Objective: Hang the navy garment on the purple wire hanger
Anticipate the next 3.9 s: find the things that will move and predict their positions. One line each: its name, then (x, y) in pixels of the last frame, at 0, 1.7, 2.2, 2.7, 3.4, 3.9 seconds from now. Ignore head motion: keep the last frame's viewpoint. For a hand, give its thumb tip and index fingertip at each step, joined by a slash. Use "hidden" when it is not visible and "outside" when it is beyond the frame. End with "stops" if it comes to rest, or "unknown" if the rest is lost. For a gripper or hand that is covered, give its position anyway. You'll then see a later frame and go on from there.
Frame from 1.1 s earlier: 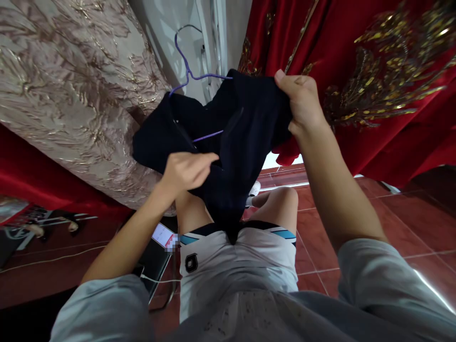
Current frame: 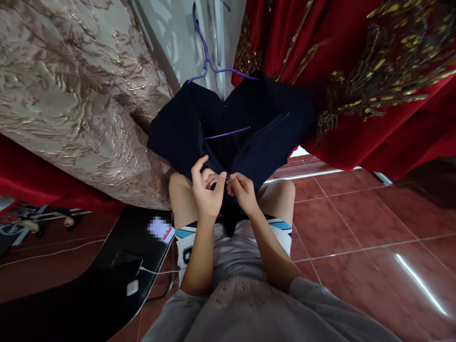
navy garment: (235, 138) (239, 137) (240, 139) (226, 171) (229, 174) (217, 165)
left hand: (223, 173)/(206, 157) (159, 137)/(160, 137) (167, 132)/(163, 134) (198, 166)/(195, 166) (216, 189)/(209, 192) (168, 160)/(166, 164)
right hand: (230, 175)/(227, 185) (225, 166)/(224, 178) (220, 170)/(218, 180) (224, 171)/(224, 177) (222, 139)/(229, 139) (244, 126)/(252, 132)

